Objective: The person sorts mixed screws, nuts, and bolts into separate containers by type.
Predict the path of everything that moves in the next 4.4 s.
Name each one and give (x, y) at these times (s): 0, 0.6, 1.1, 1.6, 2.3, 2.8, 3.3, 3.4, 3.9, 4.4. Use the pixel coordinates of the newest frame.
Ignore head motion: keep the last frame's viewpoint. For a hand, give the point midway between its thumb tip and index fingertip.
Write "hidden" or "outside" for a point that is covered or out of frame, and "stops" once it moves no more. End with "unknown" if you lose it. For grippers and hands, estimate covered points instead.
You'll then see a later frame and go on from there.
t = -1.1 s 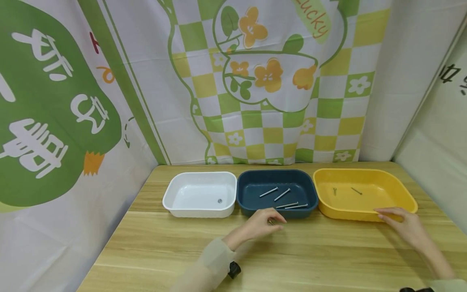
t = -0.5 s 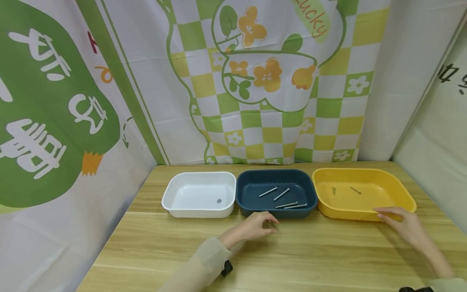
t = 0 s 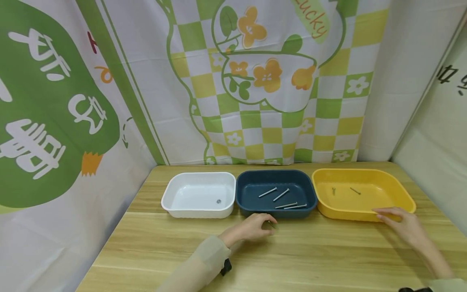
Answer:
small brass-colored screw: (271, 225) (271, 229) (271, 232) (275, 234) (277, 234) (280, 235) hidden hidden hidden hidden
left hand: (278, 226) (275, 228) (277, 231) (278, 232) (279, 233) (282, 233) (287, 231) (289, 231) (298, 230) (307, 228)

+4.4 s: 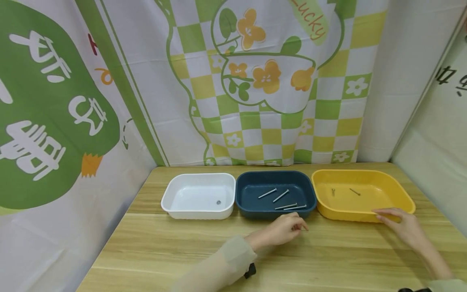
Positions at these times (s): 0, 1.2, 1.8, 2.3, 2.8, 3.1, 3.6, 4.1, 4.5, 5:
small brass-colored screw: hidden (322, 218) (326, 210) (330, 207) (334, 206) (334, 204) (334, 206) hidden hidden hidden
left hand: (306, 229) (325, 217) (329, 209) (333, 205) (337, 204) (338, 202) (337, 202) (331, 204) (320, 206) (300, 209)

